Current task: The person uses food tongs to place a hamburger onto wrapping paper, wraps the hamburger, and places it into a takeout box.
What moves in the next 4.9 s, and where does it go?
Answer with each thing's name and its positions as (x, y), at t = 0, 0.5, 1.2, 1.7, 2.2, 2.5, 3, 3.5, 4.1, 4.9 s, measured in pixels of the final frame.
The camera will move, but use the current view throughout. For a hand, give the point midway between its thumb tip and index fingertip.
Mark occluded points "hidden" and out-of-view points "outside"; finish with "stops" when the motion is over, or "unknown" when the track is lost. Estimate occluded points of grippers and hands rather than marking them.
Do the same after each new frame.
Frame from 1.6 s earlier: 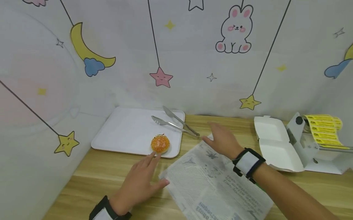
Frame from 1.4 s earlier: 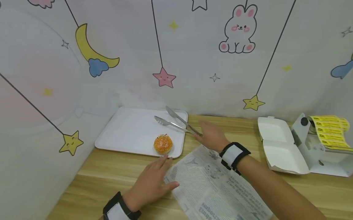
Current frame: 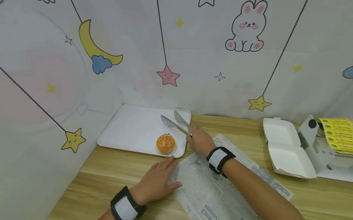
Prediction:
metal food tongs: (183, 126) (181, 137) (184, 147) (184, 146) (206, 147) (236, 163) (261, 190) (259, 195) (256, 164) (192, 125)
sesame bun hamburger: (165, 144) (165, 144) (165, 144) (165, 142) (181, 139) (209, 150) (232, 173) (230, 177) stops
left hand: (176, 171) (149, 161) (144, 159) unknown
right hand: (187, 132) (190, 143) (191, 151) (192, 153) (216, 155) (248, 172) (273, 204) (269, 205) (266, 175) (200, 128)

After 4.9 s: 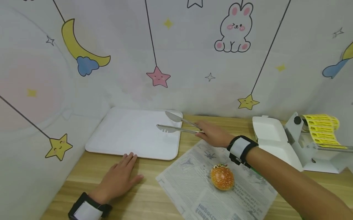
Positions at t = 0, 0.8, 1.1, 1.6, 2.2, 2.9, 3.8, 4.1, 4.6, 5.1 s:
metal food tongs: (184, 125) (176, 125) (176, 124) (181, 124) stops
left hand: (138, 164) (138, 164) (138, 165) (139, 165) (145, 161) (204, 149) (211, 143) (217, 138) (217, 133) (221, 144)
right hand: (192, 129) (184, 126) (186, 125) (189, 121) (233, 138) (258, 189) stops

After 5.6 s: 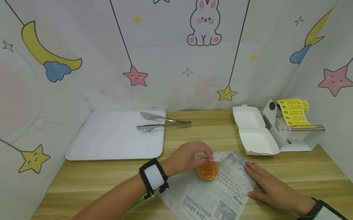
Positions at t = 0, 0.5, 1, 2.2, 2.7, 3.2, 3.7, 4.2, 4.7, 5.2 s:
newsprint wrapping paper: (204, 183) (207, 183) (209, 183) (207, 184) (207, 184) (207, 184) (209, 184) (209, 184) (208, 175) (207, 173)
left hand: (206, 159) (198, 183) (204, 187) (204, 177) (203, 176) (203, 176) (204, 176) (203, 176) (202, 168) (203, 160)
right hand: (240, 177) (241, 177) (240, 178) (217, 205) (219, 205) (215, 206) (221, 200) (224, 193) (218, 167) (215, 162)

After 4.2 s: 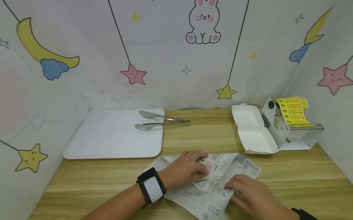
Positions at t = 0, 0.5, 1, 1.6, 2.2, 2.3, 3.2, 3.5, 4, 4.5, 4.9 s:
newsprint wrapping paper: (208, 183) (206, 174) (206, 172) (205, 174) (205, 173) (205, 173) (206, 176) (207, 177) (210, 176) stops
left hand: (202, 175) (201, 167) (202, 159) (202, 158) (200, 148) (199, 147) (203, 171) (203, 172) (203, 174) stops
right hand: (222, 192) (217, 166) (214, 161) (218, 160) (208, 168) (207, 168) (207, 169) (209, 169) (219, 164) (260, 168) (236, 170)

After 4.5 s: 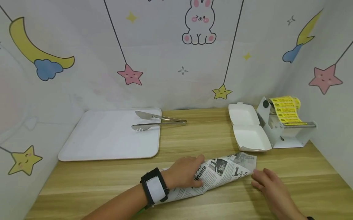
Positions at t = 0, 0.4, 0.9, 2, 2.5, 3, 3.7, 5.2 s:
newsprint wrapping paper: (208, 175) (208, 175) (208, 176) (208, 178) (206, 180) (204, 180) (201, 181) (201, 183)
right hand: (256, 166) (232, 168) (224, 169) (223, 171) (218, 169) (214, 174) (210, 175) (205, 177)

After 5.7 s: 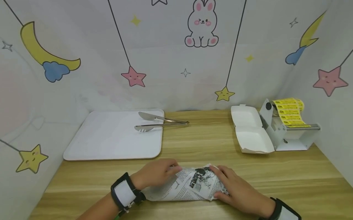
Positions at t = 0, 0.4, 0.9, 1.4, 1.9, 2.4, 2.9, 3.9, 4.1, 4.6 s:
newsprint wrapping paper: (196, 184) (195, 184) (196, 183) (208, 181) (212, 181) (212, 181) stops
left hand: (178, 167) (157, 182) (165, 173) (196, 172) (205, 179) stops
right hand: (207, 178) (207, 178) (207, 178) (208, 179) (209, 183) (208, 183) (211, 176) (217, 174) (219, 176) (214, 172)

